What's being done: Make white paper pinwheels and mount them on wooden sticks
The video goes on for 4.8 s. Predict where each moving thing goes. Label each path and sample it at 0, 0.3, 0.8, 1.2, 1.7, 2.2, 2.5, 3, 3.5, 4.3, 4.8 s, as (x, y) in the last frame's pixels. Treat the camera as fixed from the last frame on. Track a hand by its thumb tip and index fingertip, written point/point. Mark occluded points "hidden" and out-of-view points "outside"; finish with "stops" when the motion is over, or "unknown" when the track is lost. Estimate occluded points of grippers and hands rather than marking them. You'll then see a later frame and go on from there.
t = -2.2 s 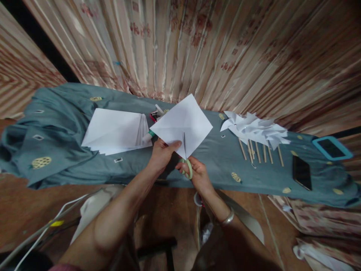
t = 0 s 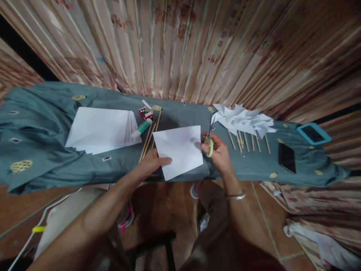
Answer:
white paper square with diagonal creases: (179, 151) (181, 147) (169, 136) (162, 131) (139, 116) (146, 116) stops
scissors with light green handles: (209, 139) (206, 141) (196, 135) (190, 138) (169, 155) (166, 159) (166, 159) (166, 158) stops
right hand: (199, 145)/(203, 136) (193, 145)/(197, 141) (185, 136)/(188, 137) (177, 140)/(182, 140) (162, 163)/(161, 160) (159, 168)/(160, 167) (158, 168)/(160, 167) (158, 168)/(159, 166) stops

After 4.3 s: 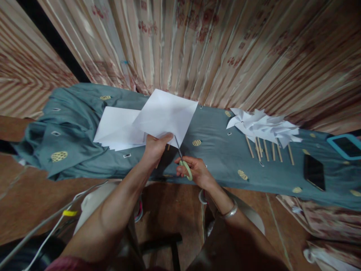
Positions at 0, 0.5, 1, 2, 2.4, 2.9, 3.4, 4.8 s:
white paper square with diagonal creases: (166, 118) (166, 118) (173, 120) (175, 123) (177, 123) (177, 123) (178, 124) (173, 123)
left hand: (174, 133)/(171, 132) (176, 134)/(171, 134) (178, 137)/(173, 133) (180, 141)/(175, 139) (181, 143)/(176, 139) (181, 143)/(176, 139) (181, 144)/(177, 141) (178, 140)/(172, 135)
right hand: (173, 170)/(175, 165) (173, 169)/(175, 164) (175, 167)/(176, 163) (174, 167)/(177, 162) (176, 166)/(178, 161) (176, 165)/(176, 161) (176, 165)/(177, 162) (181, 170)/(180, 164)

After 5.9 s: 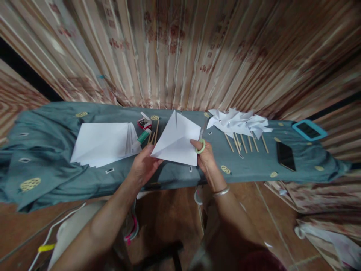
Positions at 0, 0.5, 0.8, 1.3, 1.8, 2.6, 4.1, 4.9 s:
white paper square with diagonal creases: (178, 139) (172, 136) (162, 134) (146, 125) (155, 129) (153, 128) (156, 131) (159, 133)
scissors with light green handles: (201, 141) (197, 139) (185, 144) (176, 167) (176, 166) stops
left hand: (156, 144)/(162, 145) (165, 144)/(165, 140) (156, 139)/(156, 135) (139, 134)/(141, 132) (147, 135)/(148, 134) (146, 135)/(147, 134) (150, 137)/(151, 136) (153, 139)/(154, 138)
right hand: (189, 141)/(191, 140) (185, 139)/(187, 139) (177, 144)/(176, 149) (173, 173)/(169, 173) (171, 173)/(169, 174) (169, 175)/(170, 176) (167, 175)/(168, 174) (166, 173)/(169, 172)

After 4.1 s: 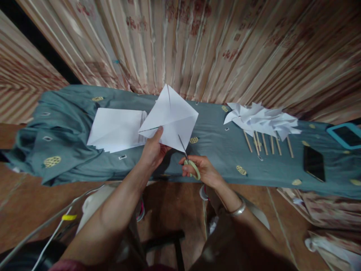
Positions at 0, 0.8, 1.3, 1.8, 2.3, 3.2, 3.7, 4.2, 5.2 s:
white paper square with diagonal creases: (170, 120) (174, 123) (176, 125) (176, 125) (177, 126) (177, 127) (166, 122) (184, 147) (169, 127)
scissors with light green handles: (187, 158) (188, 157) (189, 157) (188, 157) (188, 158) (188, 157) (204, 163) (215, 141) (194, 144)
left hand: (164, 127)/(165, 126) (166, 129)/(167, 128) (169, 131)/(169, 130) (169, 131)/(169, 130) (170, 131)/(171, 130) (170, 132)/(171, 130) (157, 129)/(157, 124) unknown
right hand: (180, 169)/(180, 167) (179, 166)/(181, 166) (179, 165)/(179, 165) (178, 165)/(179, 164) (179, 163)/(179, 166) (178, 161)/(179, 166) (204, 170)/(197, 170) (204, 147)/(206, 140) (189, 146)/(187, 151)

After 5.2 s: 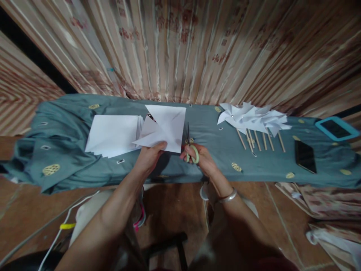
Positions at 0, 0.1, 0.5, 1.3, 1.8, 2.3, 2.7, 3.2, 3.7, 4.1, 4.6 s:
scissors with light green handles: (188, 145) (186, 152) (183, 158) stops
left hand: (169, 143)/(160, 129) (165, 140)/(155, 125) (164, 139)/(155, 124) (166, 141)/(157, 128) (165, 142)/(158, 134) (168, 145)/(161, 141) (169, 146)/(162, 142) (170, 146)/(163, 142) (170, 147)/(166, 140) stops
right hand: (183, 147)/(182, 152) (182, 154)/(180, 159) (180, 165)/(179, 168) (179, 167)/(179, 170) (179, 167)/(179, 170) (178, 166)/(178, 169) stops

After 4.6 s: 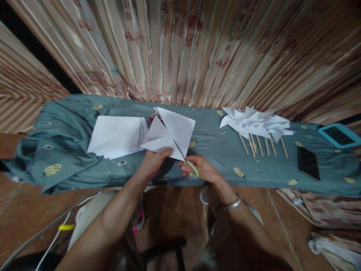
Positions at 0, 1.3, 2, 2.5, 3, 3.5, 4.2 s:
white paper square with diagonal creases: (170, 134) (171, 135) (170, 134) (185, 139) (193, 144) (186, 147) (186, 147)
scissors with light green handles: (186, 161) (186, 161) (185, 161) (224, 150) (228, 149) (225, 147) (219, 150)
left hand: (174, 150)/(169, 145) (174, 152)/(171, 145) (174, 151)/(169, 143) (191, 154)/(186, 146) (193, 159)/(191, 146) (168, 155)/(170, 141) (154, 139)/(155, 130)
right hand: (179, 170)/(182, 170) (179, 166)/(182, 172) (177, 170)/(180, 171) (220, 155)/(227, 145) (226, 153)/(232, 146) (225, 153)/(229, 144) (226, 153)/(225, 146)

